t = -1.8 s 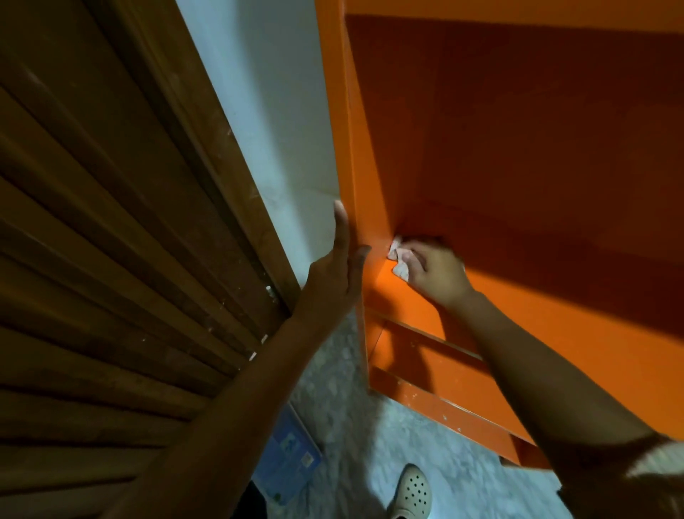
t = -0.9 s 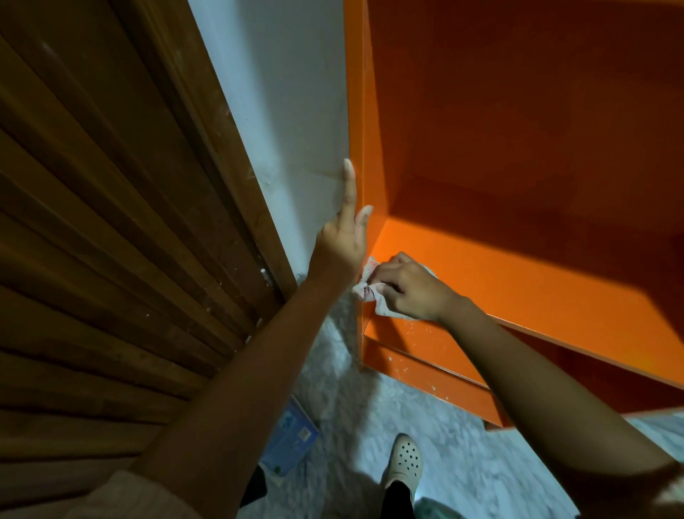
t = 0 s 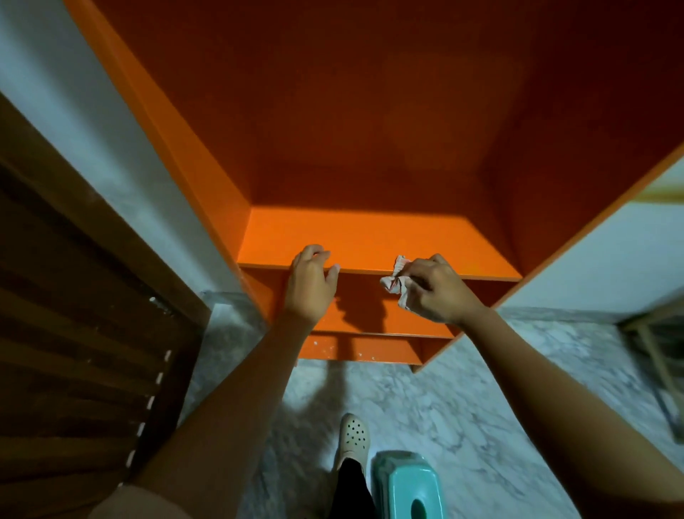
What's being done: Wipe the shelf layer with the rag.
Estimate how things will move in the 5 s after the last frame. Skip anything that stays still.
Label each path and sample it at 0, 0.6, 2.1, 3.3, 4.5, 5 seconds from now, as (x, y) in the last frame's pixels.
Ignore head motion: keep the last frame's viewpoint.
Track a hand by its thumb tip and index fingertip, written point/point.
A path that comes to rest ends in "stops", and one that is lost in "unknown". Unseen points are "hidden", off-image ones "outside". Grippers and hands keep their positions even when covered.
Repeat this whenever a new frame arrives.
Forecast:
pink checked rag: (399, 284) (387, 327) (288, 276) (404, 299) (302, 298) (352, 291)
left hand: (334, 263)/(325, 251) (319, 286)/(321, 283) (269, 305)/(245, 300) (314, 318)/(308, 307) (288, 315)/(286, 302) (273, 316)/(256, 306)
right hand: (410, 279)/(404, 283) (392, 311)/(394, 328) (287, 268)/(283, 274) (407, 296)/(408, 299) (301, 297)/(290, 294) (346, 294)/(341, 281)

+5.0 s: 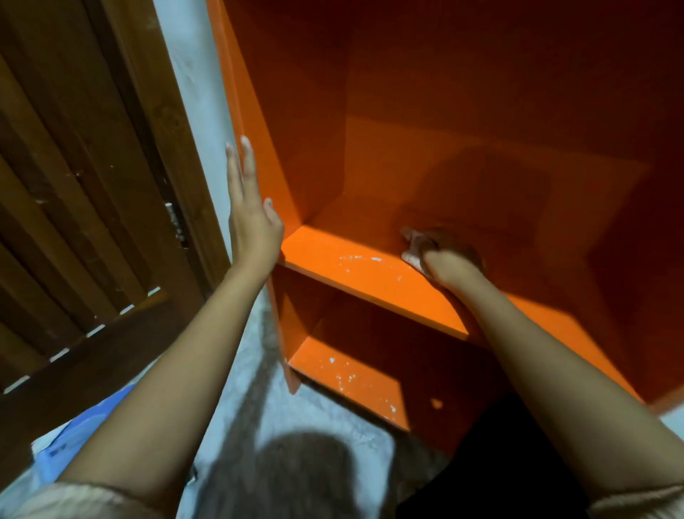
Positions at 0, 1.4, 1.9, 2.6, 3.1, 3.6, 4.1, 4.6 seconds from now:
pink checked rag: (415, 254) (329, 274) (329, 235) (337, 282) (443, 321) (495, 358) (456, 402) (463, 431)
left hand: (265, 195)/(237, 140) (267, 204)/(237, 156) (268, 202)/(236, 159) (272, 238)/(242, 195) (353, 266)/(326, 247) (385, 281)/(372, 266) (367, 301)/(363, 279) (286, 312)/(255, 291)
right hand: (402, 251)/(401, 232) (324, 257)/(323, 271) (326, 217)/(320, 222) (321, 264)/(334, 279) (428, 302)/(434, 312) (493, 328)/(485, 341) (467, 386)/(455, 382) (483, 416)/(482, 420)

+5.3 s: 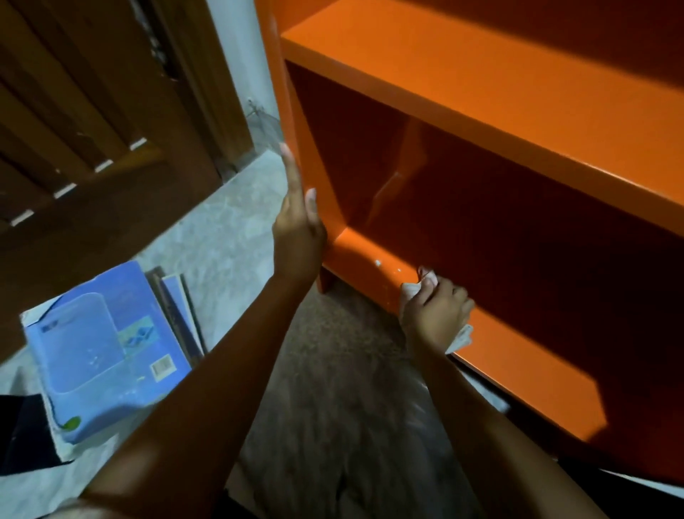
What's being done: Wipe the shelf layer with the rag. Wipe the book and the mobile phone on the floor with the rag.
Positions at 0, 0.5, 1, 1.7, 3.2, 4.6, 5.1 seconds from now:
pink checked rag: (427, 302) (373, 255) (351, 261) (388, 318) (269, 359) (163, 360) (199, 345)
blue math textbook: (105, 348) (105, 348) (105, 348) (105, 348) (105, 348) (91, 353) (130, 336)
right hand: (433, 281)/(434, 283) (378, 236)/(379, 225) (342, 243)/(334, 246) (376, 300)/(362, 305) (252, 321)/(255, 349) (143, 337)/(144, 341) (185, 320)/(181, 318)

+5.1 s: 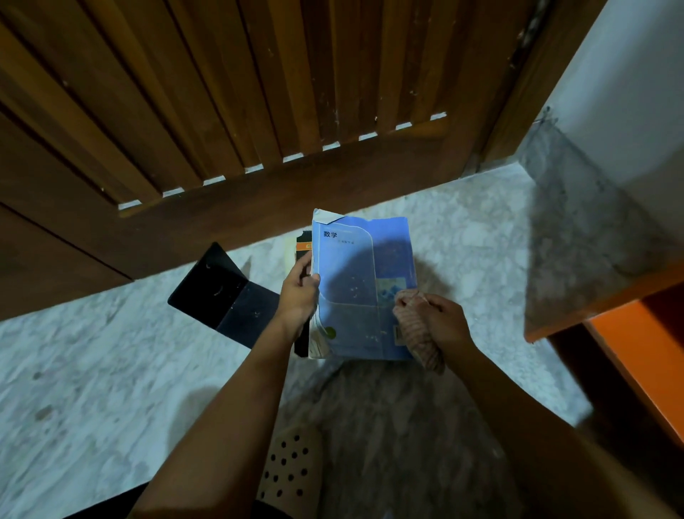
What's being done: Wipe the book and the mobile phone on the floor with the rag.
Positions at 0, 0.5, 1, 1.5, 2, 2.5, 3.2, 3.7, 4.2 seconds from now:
pink checked rag: (417, 330) (501, 288) hidden outside outside outside (662, 322) outside outside
blue math textbook: (363, 287) (419, 211) hidden hidden outside outside outside hidden outside
left hand: (315, 279)/(316, 255) (347, 183)/(331, 135) unknown
right hand: (416, 300)/(410, 295) (511, 240)/(495, 245) unknown

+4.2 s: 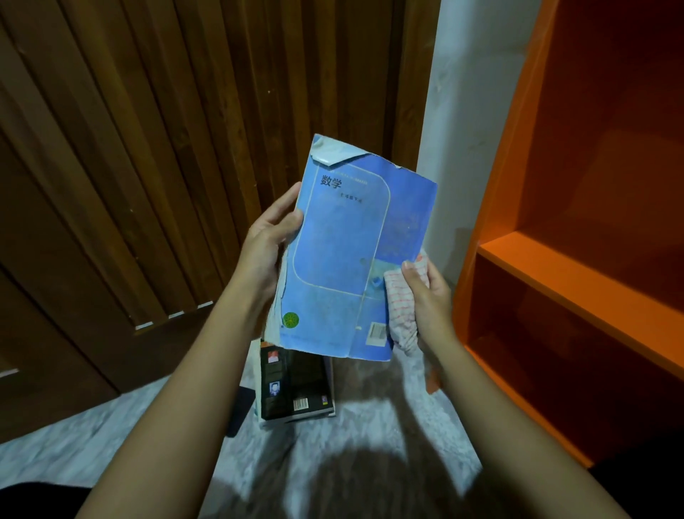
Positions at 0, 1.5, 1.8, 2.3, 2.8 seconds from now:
pink checked rag: (403, 305) (388, 248) (348, 268) (349, 303) (353, 310)
blue math textbook: (353, 248) (359, 305) (366, 303) (371, 296) (365, 282)
left hand: (308, 214)/(305, 184) (305, 203)/(313, 189) (327, 199)/(337, 189) (329, 198)/(340, 192) (316, 192)/(324, 188)
right hand: (403, 263)/(399, 253) (401, 210)/(397, 212) (355, 233)/(349, 227) (360, 269)/(354, 264) (358, 274)/(351, 267)

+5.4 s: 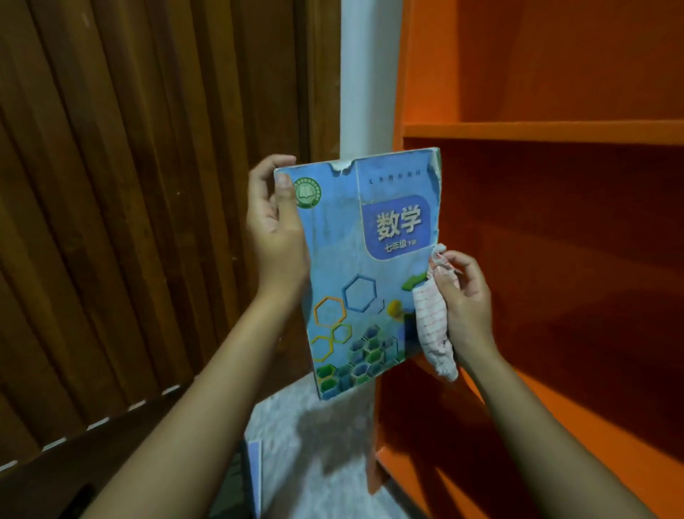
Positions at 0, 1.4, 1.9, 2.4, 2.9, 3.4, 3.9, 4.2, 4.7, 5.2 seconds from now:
pink checked rag: (434, 315) (454, 285) (467, 276) (404, 245) (249, 408) (225, 494) (208, 508) (204, 511) outside (183, 509)
blue math textbook: (363, 271) (427, 260) (428, 256) (425, 259) (406, 306) hidden hidden hidden hidden hidden
black book with orange title band: (231, 487) (231, 487) (231, 487) (231, 487) (231, 487) (231, 487) (191, 506) (187, 508) (186, 504) (183, 503)
left hand: (283, 178)/(294, 169) (411, 211)/(389, 175) (405, 203)/(391, 171) (322, 221)/(315, 198) (187, 380)/(186, 375) (170, 488)/(159, 490) (169, 494)/(166, 483) (157, 502)/(161, 487) (164, 483)/(165, 476) (156, 482)/(150, 466)
right hand: (434, 268)/(439, 259) (464, 252)/(465, 246) (479, 247)/(482, 235) (422, 200)/(416, 186) (250, 375)/(257, 354) (235, 464)/(230, 460) (216, 483)/(220, 467) (213, 488)/(222, 467) (213, 495)/(223, 470) (182, 494)/(203, 457)

